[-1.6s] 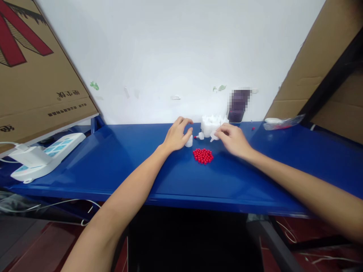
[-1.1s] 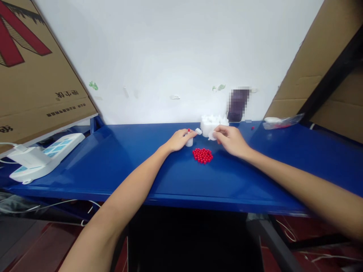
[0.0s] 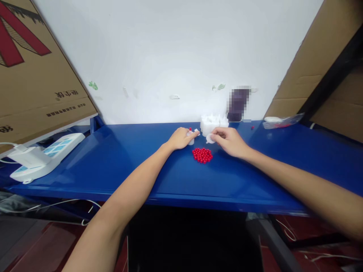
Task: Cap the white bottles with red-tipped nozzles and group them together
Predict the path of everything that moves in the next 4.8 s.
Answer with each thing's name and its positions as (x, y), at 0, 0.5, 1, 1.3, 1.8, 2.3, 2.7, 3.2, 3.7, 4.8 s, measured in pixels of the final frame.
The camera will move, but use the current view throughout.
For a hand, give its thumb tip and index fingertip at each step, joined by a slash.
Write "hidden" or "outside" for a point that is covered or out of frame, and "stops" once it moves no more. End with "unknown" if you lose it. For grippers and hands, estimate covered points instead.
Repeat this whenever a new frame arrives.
stack of white nozzle caps with red tips: (191, 141) (187, 140) (183, 135) stops
white nozzle cap: (197, 132) (193, 130) (181, 115) (182, 118) (188, 129) (188, 132) (186, 131) stops
left hand: (200, 131)/(189, 142) (193, 128)/(191, 138) (180, 117)/(183, 118) (179, 115)/(182, 116) (189, 121)/(188, 126) (189, 120)/(188, 127) (207, 135)/(202, 143) (208, 143)/(207, 147) (205, 146)/(205, 150) (202, 143)/(202, 146)

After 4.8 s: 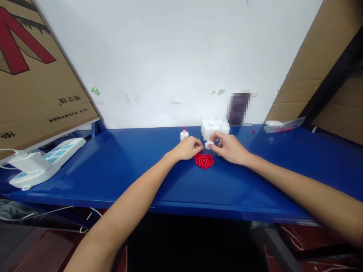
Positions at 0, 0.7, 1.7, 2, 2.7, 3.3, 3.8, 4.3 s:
white nozzle cap: (209, 144) (210, 142) (208, 146) (204, 132) (186, 127) (185, 127) (184, 130) (184, 130)
left hand: (202, 148)/(203, 151) (202, 143)/(202, 145) (204, 136)/(199, 146) (199, 126)/(193, 137) (181, 121)/(176, 130) (183, 119)/(176, 130) (179, 116)/(175, 128) (166, 122)/(170, 133)
right hand: (209, 145)/(212, 144) (209, 143)/(208, 145) (212, 146)/(205, 146) (213, 137)/(203, 134) (65, 260)/(76, 250) (72, 234)/(93, 228) (81, 222)/(101, 219) (90, 212)/(107, 209)

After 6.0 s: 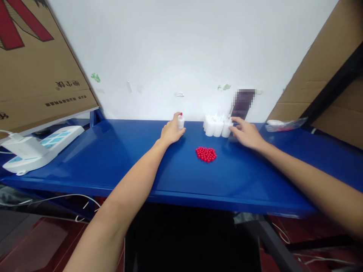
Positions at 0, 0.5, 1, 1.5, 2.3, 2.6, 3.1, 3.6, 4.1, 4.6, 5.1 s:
stack of plain white nozzle caps: (227, 129) (227, 132) (225, 133) (221, 136) (219, 137) stops
left hand: (184, 129)/(180, 114) (173, 113)/(170, 108) (208, 141)/(197, 149) (205, 144)/(199, 148) (203, 144)/(200, 148) (206, 144)/(199, 147) (204, 144)/(199, 147) (203, 144)/(197, 146) (201, 143)/(196, 146) (201, 138)/(194, 144) (194, 141)/(203, 141)
right hand: (230, 127)/(228, 121) (226, 127)/(229, 127) (223, 127)/(223, 125) (219, 130)/(215, 131) (211, 135)/(206, 135) (212, 135)/(206, 136) (211, 139)/(205, 139) stops

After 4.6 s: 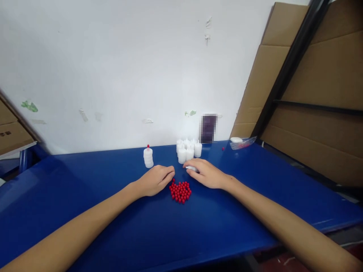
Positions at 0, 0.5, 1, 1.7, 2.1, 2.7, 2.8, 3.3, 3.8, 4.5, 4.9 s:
stack of plain white nozzle caps: (193, 169) (191, 169) (188, 171) (184, 172) (184, 170) (186, 169) (185, 169) (187, 171) hidden hidden hidden
small red tip: hidden hidden hidden (174, 178) (177, 166) (178, 168) (177, 168) hidden hidden hidden hidden
left hand: (175, 173)/(169, 182) (168, 178)/(178, 175) (170, 181)/(179, 180) (173, 178)/(176, 179) (177, 167)/(179, 165) (178, 168)/(181, 166) (177, 169)/(182, 167) (178, 171)/(183, 171) (178, 172)/(183, 172) (178, 174)/(185, 174) (175, 174)/(183, 173)
right hand: (187, 171)/(182, 169) (187, 171)/(182, 169) (183, 172)/(180, 172) (181, 172)/(177, 173) (181, 173)/(177, 172) (181, 170)/(183, 173) (180, 171)/(182, 173) (176, 172)/(184, 175) (178, 171)/(183, 176) (180, 175)/(184, 179) (176, 172)/(184, 178)

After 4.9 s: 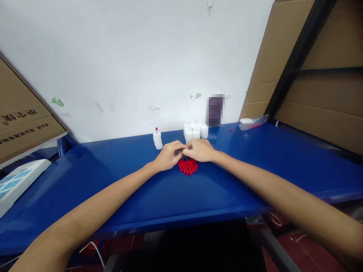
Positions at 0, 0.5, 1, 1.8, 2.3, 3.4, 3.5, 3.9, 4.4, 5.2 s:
small red tip: hidden hidden (169, 145) (171, 147) (176, 148) (176, 148) (176, 148) (176, 148) (176, 148) hidden
small red tip: hidden hidden hidden hidden hidden hidden hidden hidden (168, 140) (175, 144)
left hand: (182, 152)/(189, 151) (175, 149)/(177, 148) (174, 147)/(173, 145) (174, 149)/(173, 149) (173, 148)/(174, 145) (174, 151)/(181, 150) (175, 152)/(181, 150) (176, 154)/(181, 150) (171, 142)/(170, 143) (174, 146)/(178, 143)
right hand: (182, 151)/(191, 155) (171, 147)/(174, 152) (176, 141)/(177, 147) (178, 138)/(182, 149) (178, 139)/(177, 145) (174, 150)/(170, 149) (176, 150)/(170, 147) (176, 149)/(170, 145) (175, 139)/(173, 142) (175, 147)/(174, 144)

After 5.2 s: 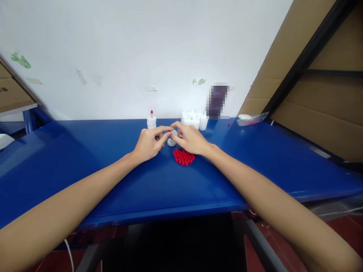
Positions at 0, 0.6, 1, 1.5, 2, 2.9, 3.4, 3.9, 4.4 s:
small red tip: hidden hidden hidden (173, 152) (173, 152) (169, 141) hidden hidden hidden
left hand: (169, 134)/(173, 131) (169, 145)/(176, 149) (169, 148)/(177, 151) (169, 150)/(173, 152) (169, 153)/(173, 152) (169, 142)/(170, 142) (172, 145)/(175, 143) (172, 145)/(174, 145) (168, 141)/(169, 141)
right hand: (170, 134)/(169, 132) (172, 133)/(170, 132) (175, 131)/(180, 133) (180, 127)/(185, 136) (176, 128)/(183, 138) (172, 138)/(172, 139) (169, 144)/(161, 139) (170, 143)/(162, 141) (166, 139)/(169, 141)

